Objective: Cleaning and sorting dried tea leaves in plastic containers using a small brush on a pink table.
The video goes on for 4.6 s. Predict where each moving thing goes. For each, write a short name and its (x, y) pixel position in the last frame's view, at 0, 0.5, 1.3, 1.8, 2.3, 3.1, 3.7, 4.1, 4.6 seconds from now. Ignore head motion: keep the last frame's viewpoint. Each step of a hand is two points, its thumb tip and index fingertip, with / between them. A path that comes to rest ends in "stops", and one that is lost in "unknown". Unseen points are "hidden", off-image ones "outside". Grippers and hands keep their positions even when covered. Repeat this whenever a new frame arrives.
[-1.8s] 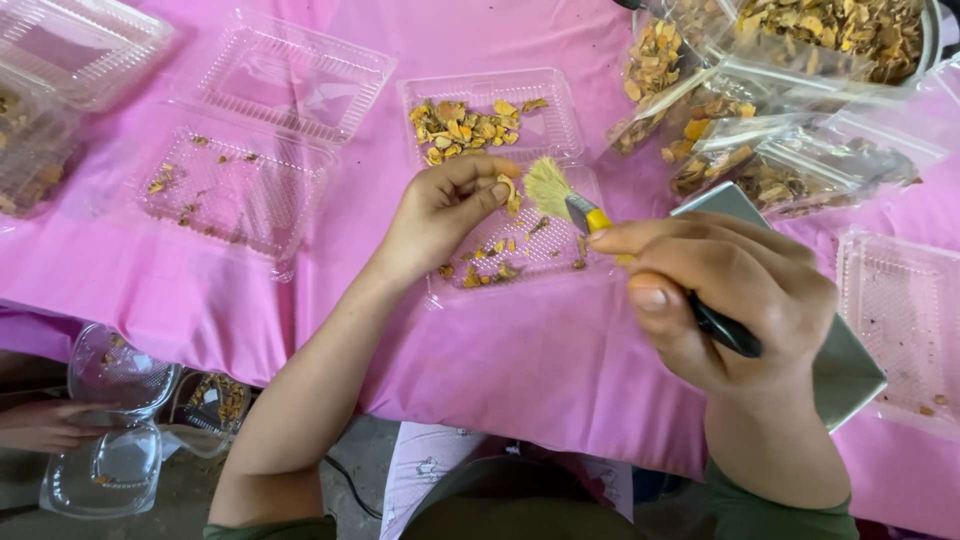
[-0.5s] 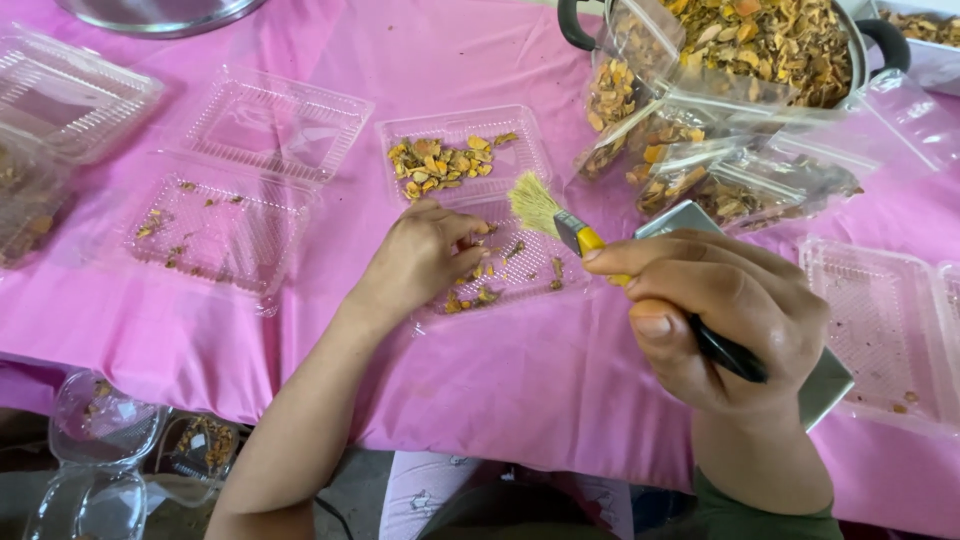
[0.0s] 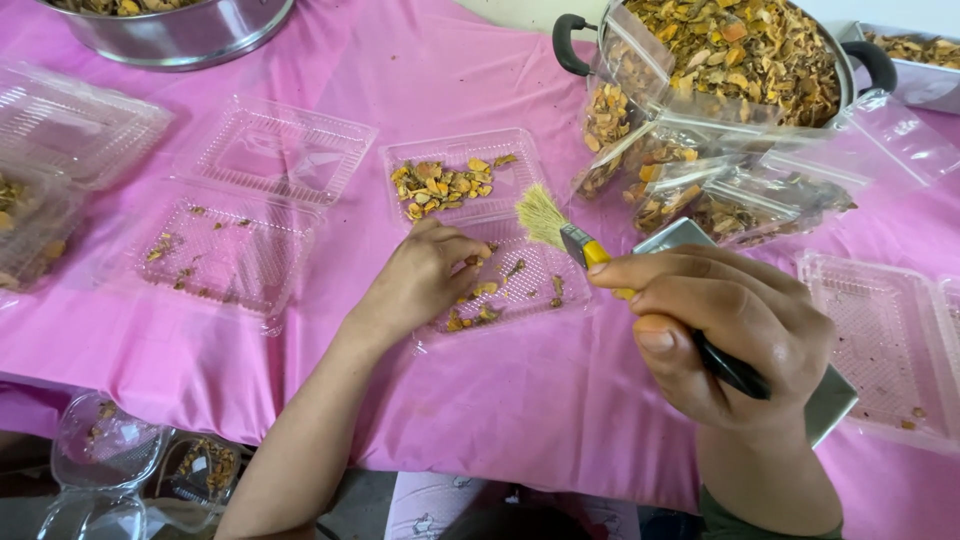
small brush with yellow and black handle: (618, 279) (638, 268) (550, 268) (606, 253) (570, 268) (520, 344) (501, 347) (605, 294) (596, 286)
small dried yellow-brown piece: hidden hidden (475, 232) (473, 232) (463, 224) (497, 253) (514, 268) (470, 225) (474, 221)
left hand: (484, 272)/(488, 261) (484, 259)/(488, 243) (468, 235)/(482, 224) (466, 236)/(479, 224) (466, 234)/(479, 223) (493, 257)/(507, 250) (509, 273)/(521, 265) (471, 246)/(485, 233) (468, 225)/(477, 217)
right hand: (655, 323)/(639, 300) (681, 321)/(657, 296) (546, 295)/(543, 284) (630, 312)/(617, 293) (594, 324)/(583, 309) (472, 375)/(511, 372) (450, 356)/(486, 352) (652, 363)/(617, 327) (599, 310)/(593, 302)

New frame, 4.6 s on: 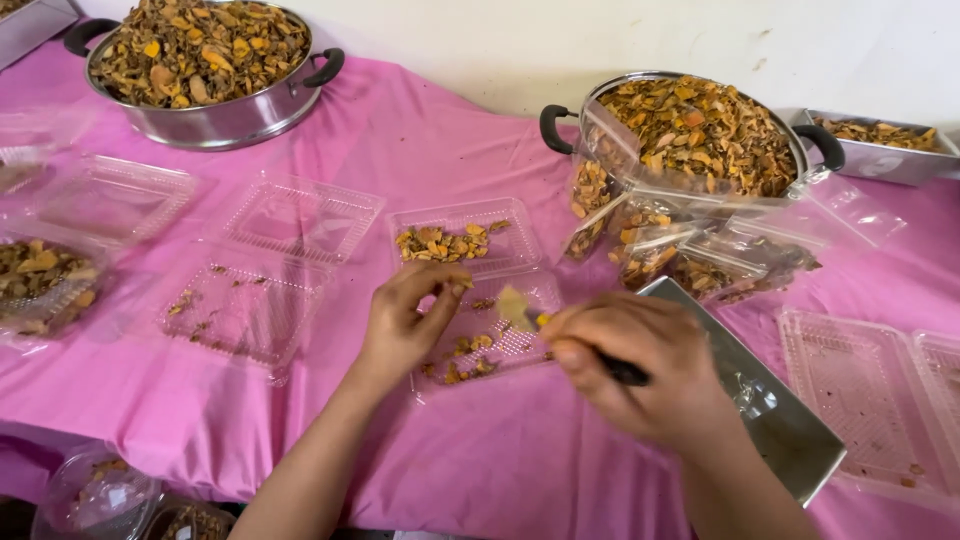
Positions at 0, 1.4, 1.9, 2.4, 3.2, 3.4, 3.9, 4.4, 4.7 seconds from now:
small brush with yellow and black handle: (558, 333) (653, 328) (680, 372) (711, 423) (520, 316) (539, 338) (599, 340) (521, 343) (532, 332)
small dried orange piece: hidden hidden hidden (486, 313) (446, 274) (454, 278) (456, 281) (458, 283) (462, 294)
left hand: (458, 286)/(466, 278) (441, 320)/(445, 320) (448, 308)/(447, 313) (479, 315)/(487, 301) (445, 287)/(450, 266) (447, 283)/(445, 262) (406, 321)/(411, 325) (453, 288)/(464, 282) (462, 289)/(472, 289)
right hand: (559, 352)/(558, 348) (673, 339)/(669, 322) unknown

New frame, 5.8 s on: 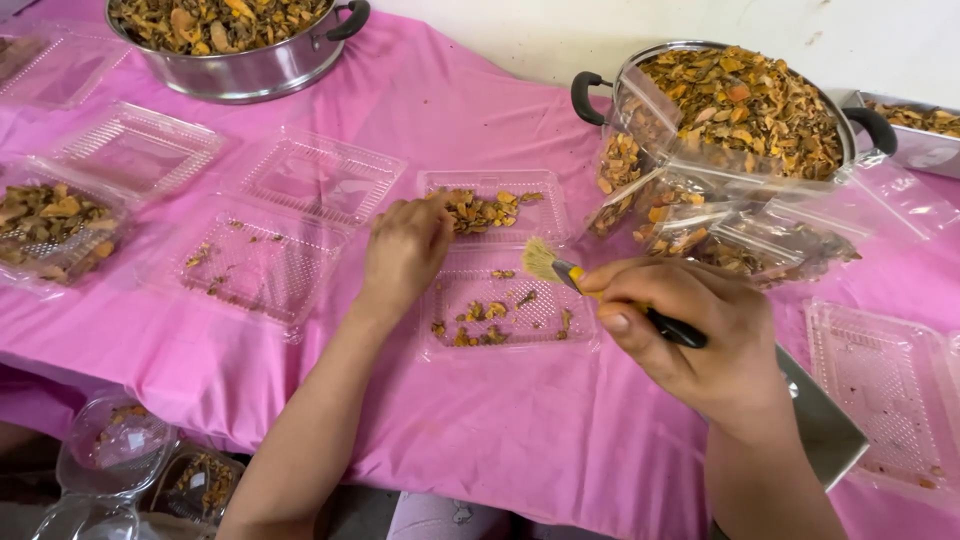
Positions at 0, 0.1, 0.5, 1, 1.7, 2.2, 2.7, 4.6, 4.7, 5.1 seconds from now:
small brush with yellow and black handle: (597, 291) (598, 286) (581, 283) (543, 280) (538, 313) (595, 293) (624, 298) hidden (819, 332) (563, 302)
small dried yellow-brown piece: hidden hidden (500, 275) (465, 237) (475, 250) hidden hidden hidden hidden hidden
small dried brown piece: hidden hidden hidden hidden hidden hidden hidden hidden (505, 284) (481, 237)
left hand: (449, 226)/(446, 222) (480, 275)/(475, 266) (501, 279)/(502, 277) (480, 244)/(481, 232) (471, 247)/(480, 248) (469, 226)/(458, 229) (478, 318)/(470, 323) (504, 316)/(500, 312) (508, 299)/(516, 278) (472, 248)/(481, 221)
right hand: (610, 308)/(609, 305) (609, 306)/(608, 303) (590, 307)/(584, 293) (571, 290)/(565, 299) (563, 337)/(557, 334) (606, 314)/(596, 306) (640, 321)/(641, 322) unknown

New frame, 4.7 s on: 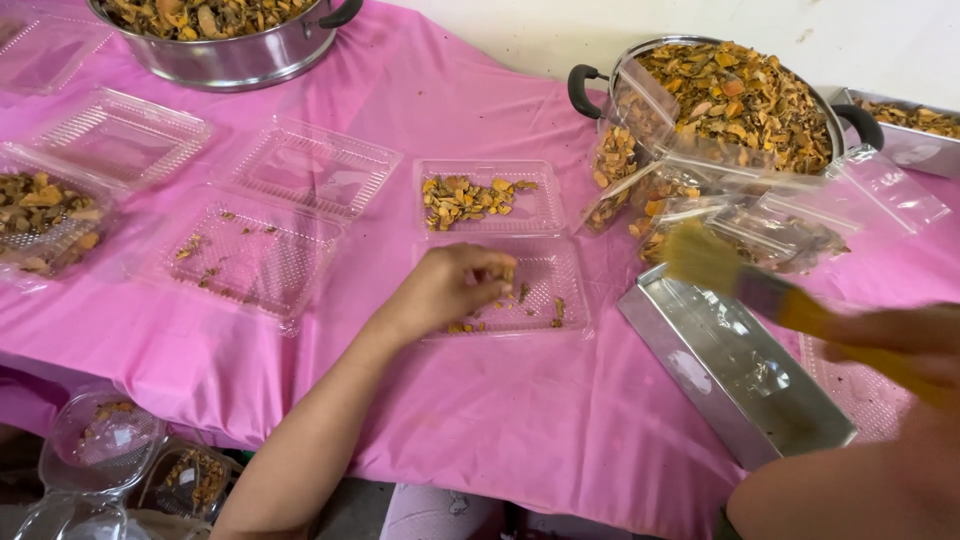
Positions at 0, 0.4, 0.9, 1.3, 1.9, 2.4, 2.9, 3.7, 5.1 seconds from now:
small brush with yellow and black handle: (833, 324) (573, 293) (550, 265) (543, 285) (606, 288) (625, 280) (572, 286) (533, 311) (515, 313)
small dried brown piece: (506, 276) (482, 228) (475, 225) (476, 226) hidden hidden hidden hidden hidden
left hand: (509, 291)/(516, 270) (473, 240)/(482, 212) (476, 242)/(491, 224) (468, 236)/(484, 220) (452, 211)/(449, 177) (438, 315)/(443, 318) (437, 311)/(441, 316) (470, 303)/(475, 299) (473, 302)/(470, 300)
right hand: (919, 378)/(839, 296) (593, 304)/(570, 296) (583, 306)/(568, 291) (554, 308)/(539, 295) (627, 303)/(612, 296) (647, 307)/(642, 295) (565, 307)/(563, 301) (507, 339)/(510, 333) outside

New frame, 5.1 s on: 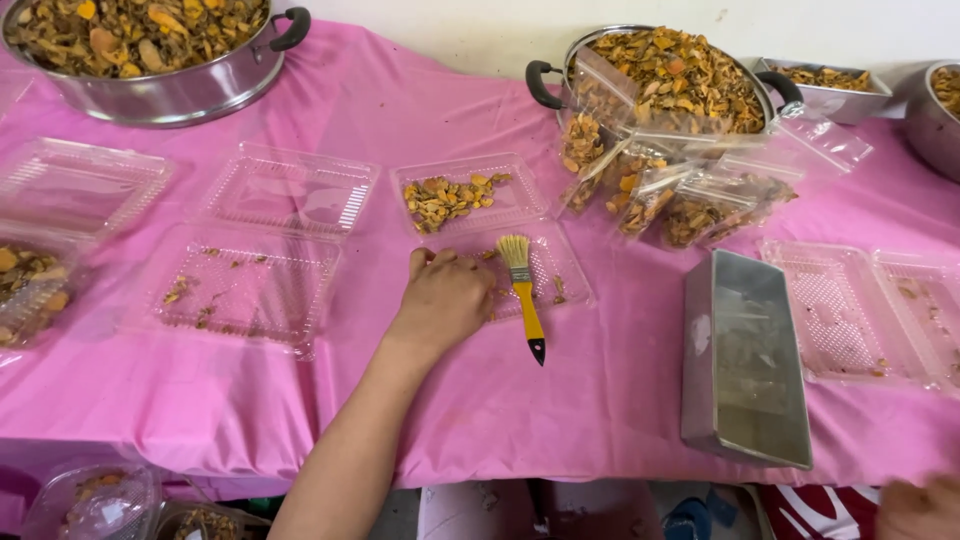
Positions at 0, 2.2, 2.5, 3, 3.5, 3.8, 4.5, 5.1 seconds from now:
stack of empty clear zip bags: hidden (952, 367) (861, 307) (804, 356) (771, 356) (761, 355) (748, 354) (749, 345)
left hand: (482, 298)/(477, 298) (473, 299)/(471, 292) (468, 291)/(468, 292) (471, 288)/(467, 297) (496, 280)/(503, 274) (659, 405)/(678, 391) (731, 473)/(746, 403) (729, 471)/(744, 400)
right hand: (921, 474)/(913, 446) outside (867, 323)/(891, 327) (843, 372)/(841, 324) (755, 360)/(775, 268) (748, 354)/(761, 274) (734, 363)/(744, 309) (693, 342)/(731, 271)

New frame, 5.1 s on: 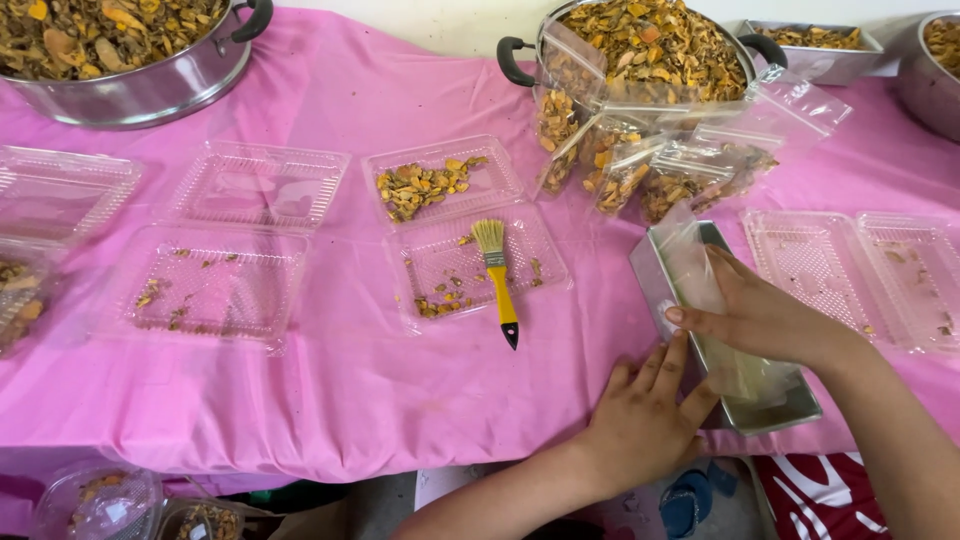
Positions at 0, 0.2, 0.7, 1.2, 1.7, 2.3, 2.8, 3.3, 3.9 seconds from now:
small brush with yellow and black handle: (499, 282) (499, 282) (499, 282) (499, 282) (499, 282) (499, 282) (499, 282) (536, 247) (516, 218)
stack of empty clear zip bags: (723, 315) (728, 316) (732, 318) (733, 321) (747, 320) (730, 310) stops
left hand: (709, 442)/(720, 371) (707, 442)/(724, 369) (717, 441)/(730, 367) (720, 435)/(728, 364) (722, 442)/(727, 350) (429, 200)/(411, 170) (400, 234)/(395, 209) (462, 253)/(466, 250) (457, 261)/(458, 263)
right hand: (666, 314)/(707, 240) (686, 298)/(724, 240) (655, 262)/(688, 227) (655, 285)/(700, 270) (714, 280)/(748, 207) (664, 306)/(685, 247) (504, 279)/(504, 247) (530, 248)/(520, 230) (513, 218)/(503, 219)

